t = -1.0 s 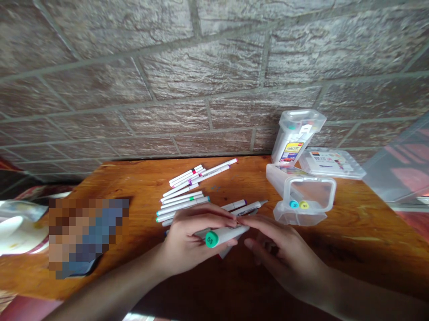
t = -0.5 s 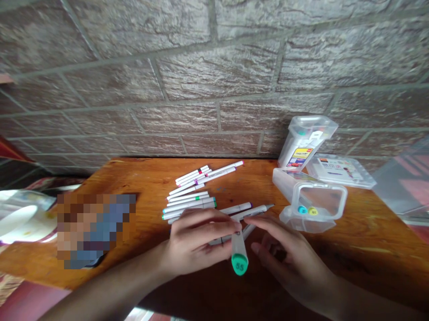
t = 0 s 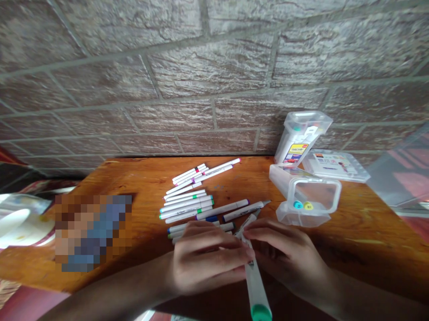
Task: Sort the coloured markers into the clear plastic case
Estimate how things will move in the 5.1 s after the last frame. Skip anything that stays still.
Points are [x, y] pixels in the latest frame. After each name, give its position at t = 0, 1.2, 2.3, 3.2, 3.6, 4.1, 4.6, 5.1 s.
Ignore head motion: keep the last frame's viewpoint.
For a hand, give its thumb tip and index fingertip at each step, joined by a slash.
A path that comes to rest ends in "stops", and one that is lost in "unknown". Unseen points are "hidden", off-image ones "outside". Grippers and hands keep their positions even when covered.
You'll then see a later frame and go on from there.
left hand: [255, 274]/[253, 257] [253, 257]/[249, 249] [256, 265]/[251, 249] stops

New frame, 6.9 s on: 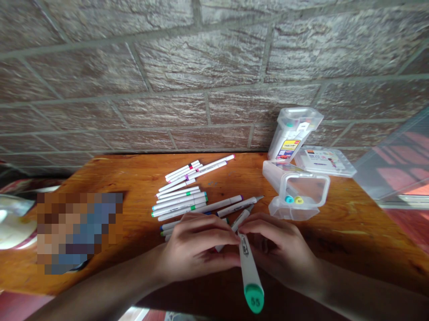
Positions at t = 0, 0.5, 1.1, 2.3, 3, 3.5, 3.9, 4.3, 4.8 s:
white marker with green ends: [247, 260] [247, 259] [247, 259] [246, 259] [242, 254] [238, 255] [227, 228] [241, 228] [245, 237]
left hand: [247, 258]/[241, 244] [247, 260]/[242, 244] [247, 259]/[242, 245] [247, 259]/[242, 245] [249, 267]/[242, 243] [248, 262]/[244, 244] [235, 237]/[230, 226] [228, 230]/[220, 216] [237, 240]/[240, 230]
right hand: [244, 241]/[238, 238] [243, 241]/[239, 239] [243, 241]/[239, 239] [243, 242]/[239, 239] [240, 246]/[238, 243] [239, 245]/[239, 246] [246, 243]/[244, 246] [266, 241]/[268, 241] [258, 250]/[265, 247]

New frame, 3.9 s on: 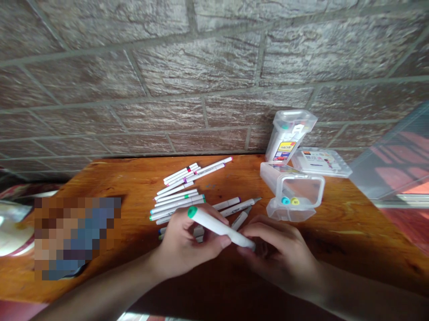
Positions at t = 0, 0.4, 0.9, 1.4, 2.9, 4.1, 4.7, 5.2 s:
white marker with green ends: [225, 230] [238, 229] [242, 239] [253, 241] [231, 248] [244, 258] stops
left hand: [232, 239]/[227, 228] [225, 232]/[218, 218] [235, 242]/[238, 232] [236, 249]/[243, 240] [243, 276]/[236, 249] [244, 262]/[244, 252] [244, 255]/[242, 247] [244, 255]/[240, 245]
right hand: [244, 245]/[241, 248] [263, 243]/[264, 242] [254, 252]/[261, 248] [274, 249]/[262, 233] [240, 247]/[236, 243] [240, 241]/[235, 240] [241, 244]/[235, 242] [240, 246]/[234, 242]

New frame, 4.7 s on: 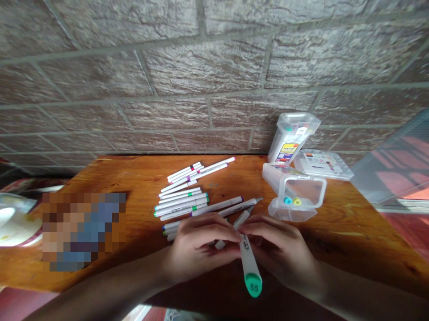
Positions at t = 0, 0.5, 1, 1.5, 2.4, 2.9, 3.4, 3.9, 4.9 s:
white marker with green ends: [247, 255] [247, 253] [247, 254] [248, 261] [248, 265] [247, 264] [236, 246] [232, 232] [246, 248]
left hand: [248, 251]/[246, 243] [247, 250]/[243, 241] [247, 251]/[244, 242] [247, 250]/[245, 243] [248, 254]/[246, 243] [247, 254]/[245, 243] [249, 265]/[243, 232] [232, 245]/[226, 223] [247, 247]/[239, 238]
right hand: [244, 241]/[238, 238] [243, 242]/[238, 238] [243, 241]/[237, 237] [243, 244]/[238, 239] [243, 242]/[238, 237] [244, 242]/[238, 237] [241, 246]/[238, 243] [252, 237]/[250, 231] [248, 263]/[244, 245]

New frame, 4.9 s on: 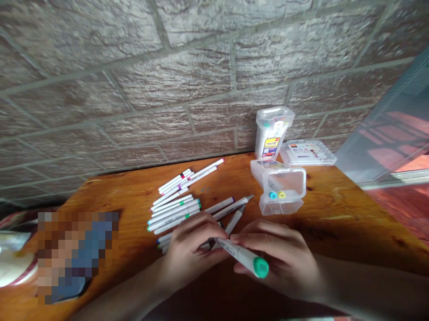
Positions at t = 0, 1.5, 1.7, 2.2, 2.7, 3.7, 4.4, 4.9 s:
left hand: [237, 249]/[228, 241] [231, 242]/[230, 235] stops
right hand: [237, 266]/[230, 249] [242, 253]/[226, 240] [242, 253]/[226, 241] stops

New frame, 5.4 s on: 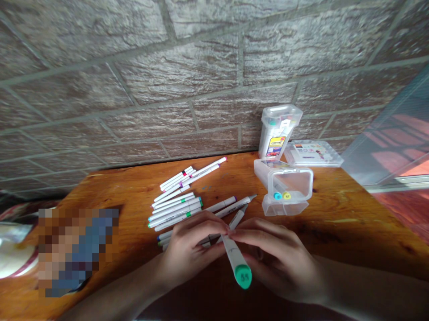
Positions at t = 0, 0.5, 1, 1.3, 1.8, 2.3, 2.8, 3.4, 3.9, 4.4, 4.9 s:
white marker with green ends: [232, 251] [233, 251] [233, 251] [234, 253] [240, 249] [246, 243] [250, 244] [248, 243] stops
left hand: [233, 244]/[232, 236] [233, 244]/[231, 236] [233, 242]/[232, 236] [232, 241]/[232, 235] [234, 241]/[233, 234] [232, 240]/[232, 233] [230, 241]/[235, 231] [229, 244]/[229, 236] [230, 243]/[226, 231] stops
right hand: [243, 253]/[227, 245] [243, 255]/[228, 246] [242, 254]/[228, 245] [243, 255]/[229, 245] [244, 258]/[232, 242] [249, 251]/[240, 239] [250, 251]/[242, 240] [250, 248]/[249, 241] [251, 252]/[252, 245] stops

